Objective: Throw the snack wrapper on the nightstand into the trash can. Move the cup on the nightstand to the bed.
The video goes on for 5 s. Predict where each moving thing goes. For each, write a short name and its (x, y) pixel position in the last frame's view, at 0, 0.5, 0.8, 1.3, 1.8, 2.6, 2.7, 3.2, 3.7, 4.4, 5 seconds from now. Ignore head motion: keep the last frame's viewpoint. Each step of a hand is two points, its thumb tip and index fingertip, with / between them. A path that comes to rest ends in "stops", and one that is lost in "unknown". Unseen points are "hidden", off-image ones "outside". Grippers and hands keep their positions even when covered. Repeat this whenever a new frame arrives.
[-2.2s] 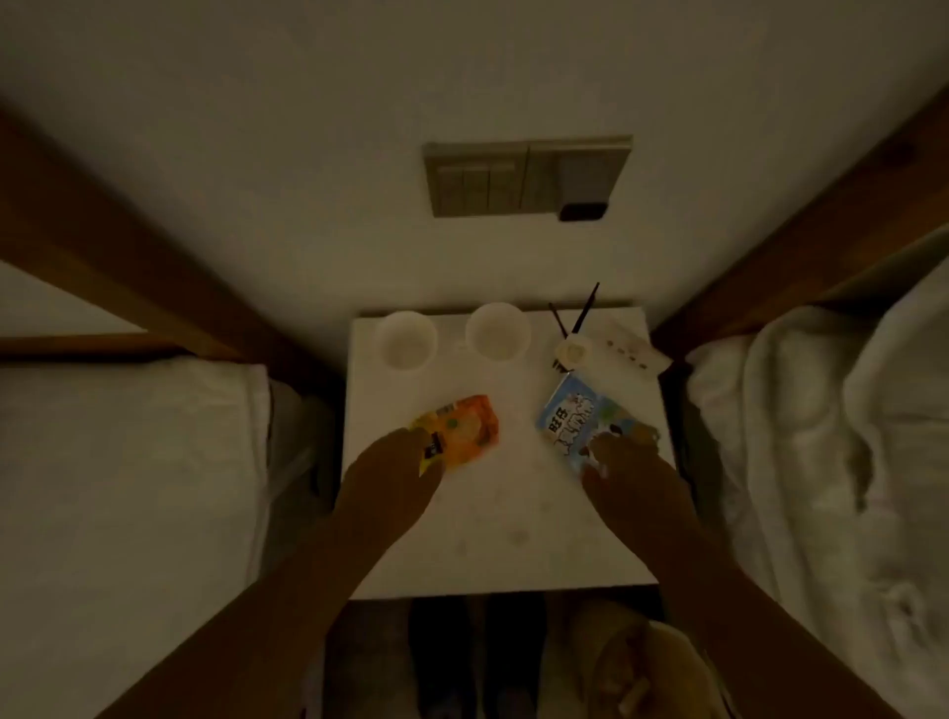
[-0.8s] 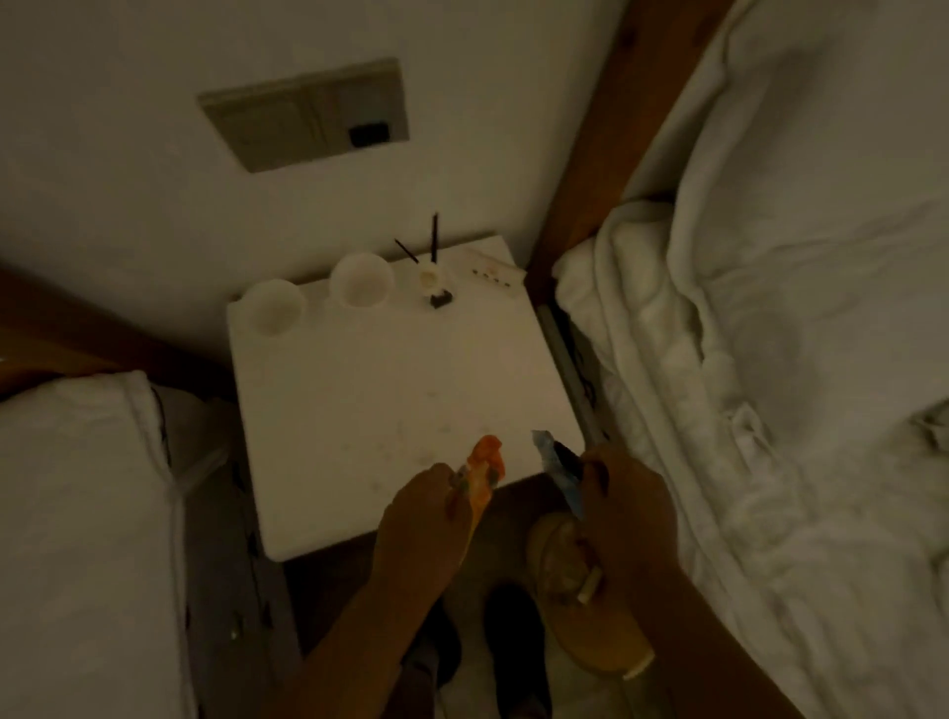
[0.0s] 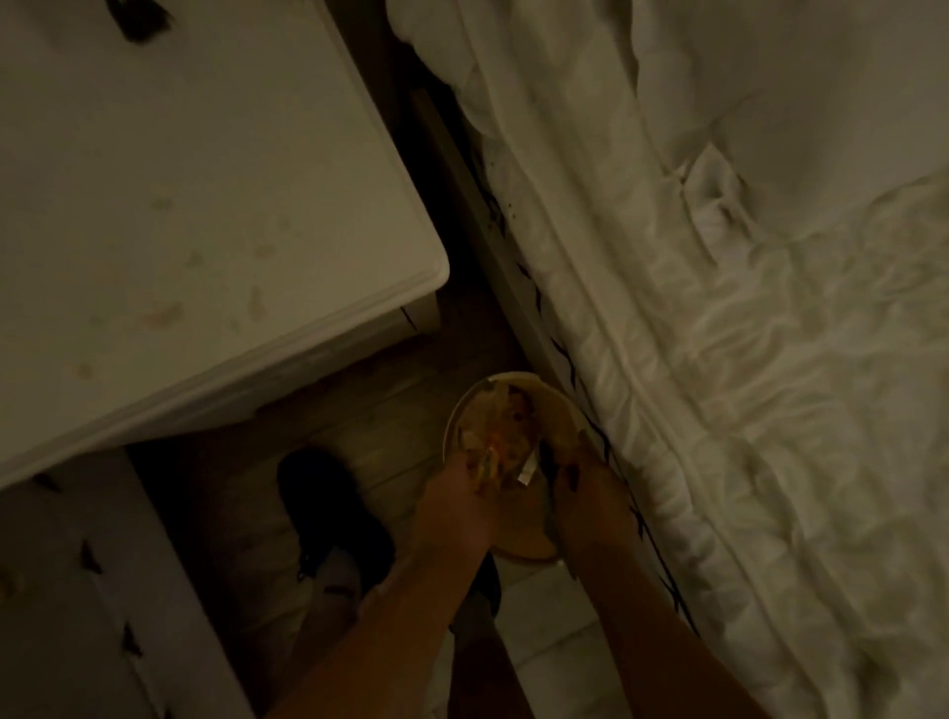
blue snack wrapper: (549, 467) (481, 411) hidden hidden hidden hidden hidden hidden hidden hidden hidden
left hand: (491, 466)/(490, 475) (468, 461)/(466, 474) (298, 394)/(295, 411) outside outside outside outside outside outside outside outside
right hand: (558, 465)/(554, 455) (508, 439)/(516, 426) (392, 348)/(394, 364) outside outside outside outside outside outside outside outside

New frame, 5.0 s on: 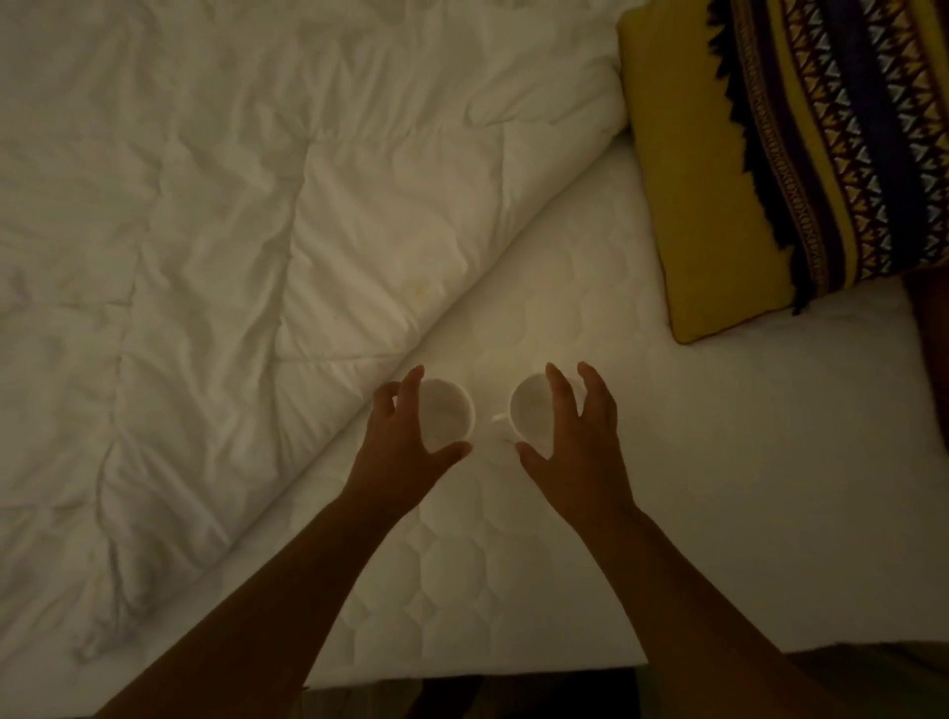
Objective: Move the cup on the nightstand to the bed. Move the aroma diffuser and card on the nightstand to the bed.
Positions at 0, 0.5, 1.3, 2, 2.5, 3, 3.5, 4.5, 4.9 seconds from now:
reed diffuser with white rose: outside outside outside outside outside outside (805, 514) (659, 422) (667, 423)
small white printed card: outside outside outside outside outside outside (842, 538) (722, 414) (767, 419)
left hand: (474, 448)/(419, 365) (536, 459)/(525, 417) outside outside outside outside (794, 536)/(791, 516) (659, 433)/(643, 404) (662, 500)/(621, 446)
right hand: (512, 439)/(555, 364) (637, 516)/(680, 463) outside outside outside outside (870, 553)/(857, 515) (742, 415)/(725, 394) (807, 483)/(851, 409)

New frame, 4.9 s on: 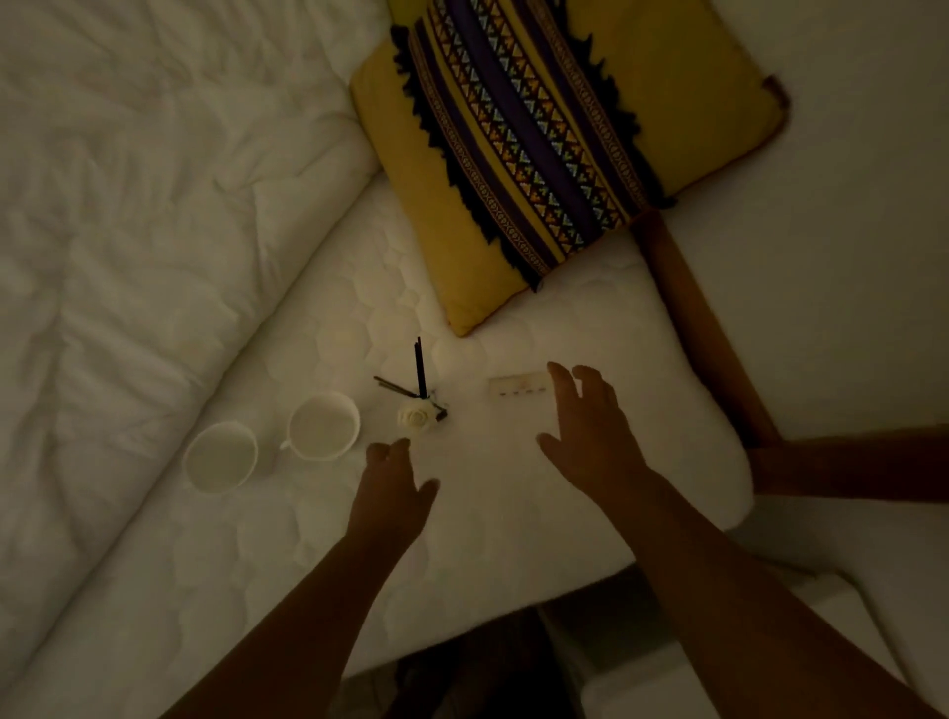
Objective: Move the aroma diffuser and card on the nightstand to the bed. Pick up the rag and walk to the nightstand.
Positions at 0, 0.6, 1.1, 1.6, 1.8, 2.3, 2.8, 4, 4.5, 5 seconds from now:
left hand: (438, 477)/(403, 439) outside/(602, 665) outside outside outside unknown
right hand: (535, 430)/(556, 360) outside/(800, 709) outside outside outside unknown

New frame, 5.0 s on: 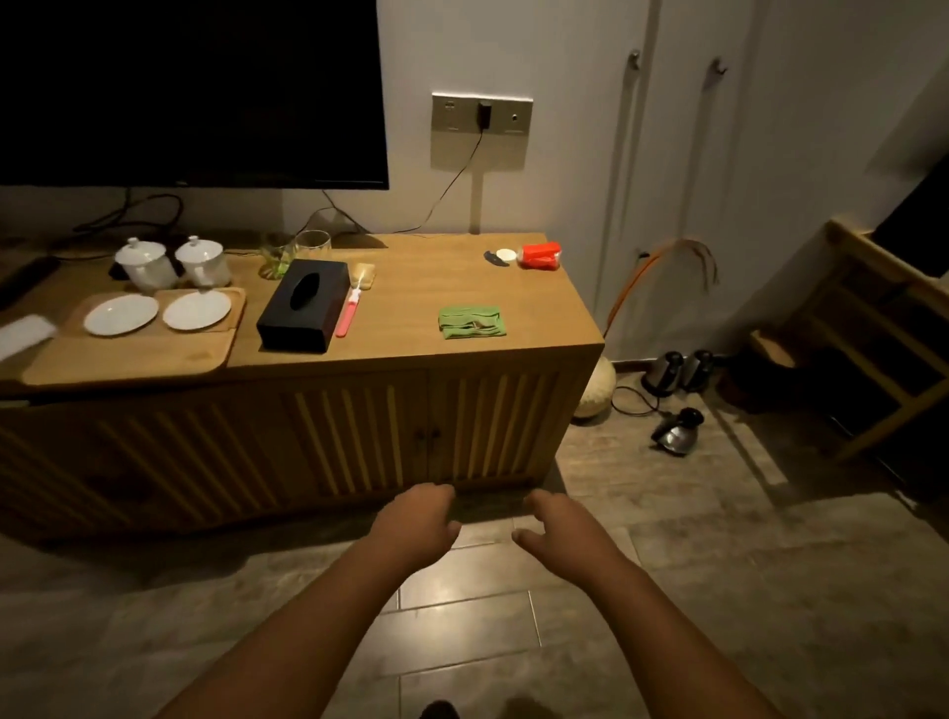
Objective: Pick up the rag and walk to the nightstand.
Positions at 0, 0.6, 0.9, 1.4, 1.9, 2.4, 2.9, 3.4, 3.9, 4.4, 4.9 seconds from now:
green rag: (472, 322) (472, 322) (469, 321) (472, 342) (587, 438) outside hidden hidden hidden hidden hidden
left hand: (461, 520)/(456, 499) (463, 324)/(456, 317) (463, 304)/(459, 300) (461, 315)/(461, 319) (588, 403)/(593, 407) outside unknown
right hand: (510, 527)/(523, 497) (489, 320)/(496, 311) (475, 302)/(479, 293) (492, 322)/(492, 325) (597, 431)/(597, 431) outside unknown

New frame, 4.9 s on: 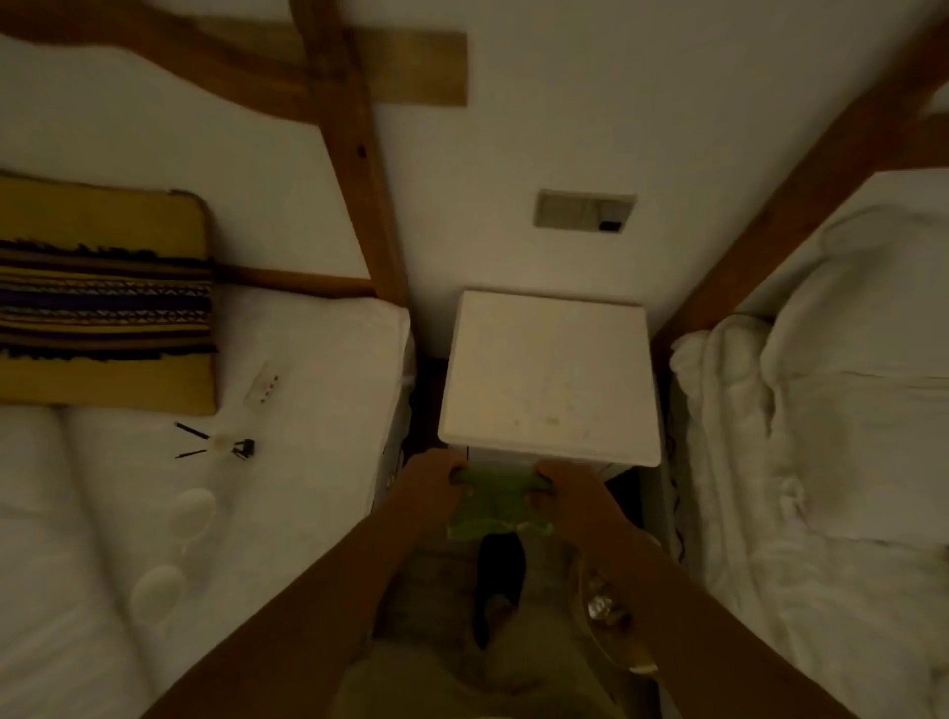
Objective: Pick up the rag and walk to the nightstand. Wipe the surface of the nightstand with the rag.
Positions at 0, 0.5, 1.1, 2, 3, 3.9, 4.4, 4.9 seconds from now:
green rag: (500, 503) (490, 424) (480, 413) (522, 333) (543, 417) (590, 334) (631, 343) (621, 413)
left hand: (465, 477)/(466, 474) (466, 410)/(468, 405) (462, 401)/(454, 376) (512, 342)/(515, 327) (534, 438)/(539, 412) (576, 346)/(584, 327) (616, 358)/(628, 339) (597, 430)/(615, 405)
right hand: (531, 488)/(543, 497) (512, 418)/(518, 420) (505, 420)/(514, 404) (532, 346)/(532, 329) (552, 444)/(550, 415) (600, 340)/(597, 332) (637, 357)/(638, 344) (613, 444)/(623, 419)

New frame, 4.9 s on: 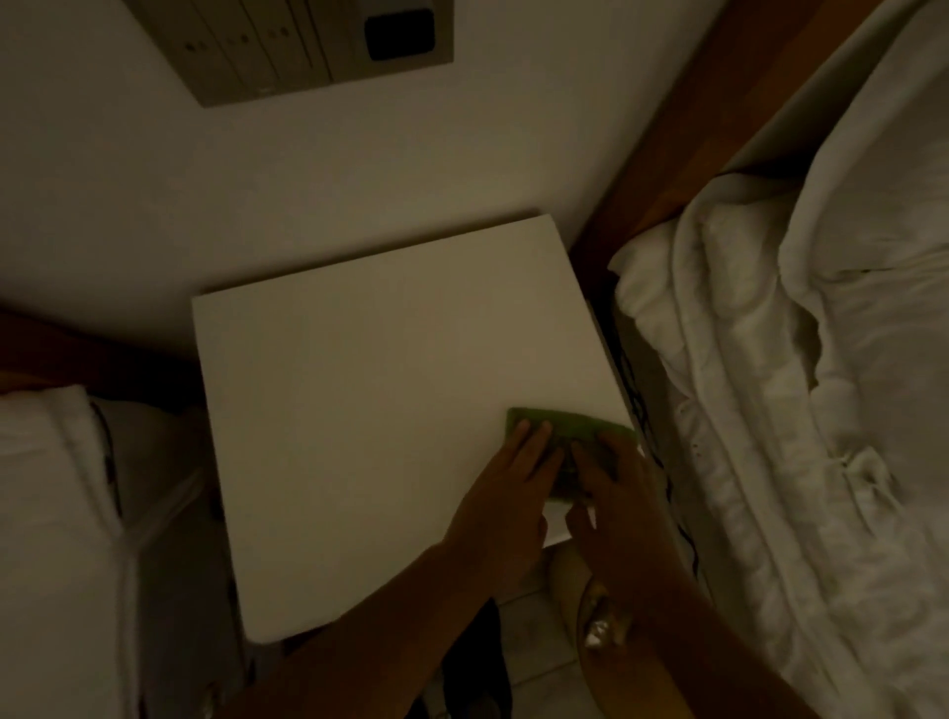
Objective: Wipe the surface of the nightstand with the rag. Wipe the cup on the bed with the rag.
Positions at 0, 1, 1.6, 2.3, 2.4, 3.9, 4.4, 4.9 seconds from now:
green rag: (571, 449) (275, 559) (258, 586) outside outside outside outside outside
left hand: (541, 501)/(556, 440) (261, 627)/(260, 569) (288, 653)/(247, 592) outside outside outside outside outside
right hand: (575, 514)/(578, 455) (290, 607)/(281, 544) (256, 593)/(255, 528) outside outside outside outside outside

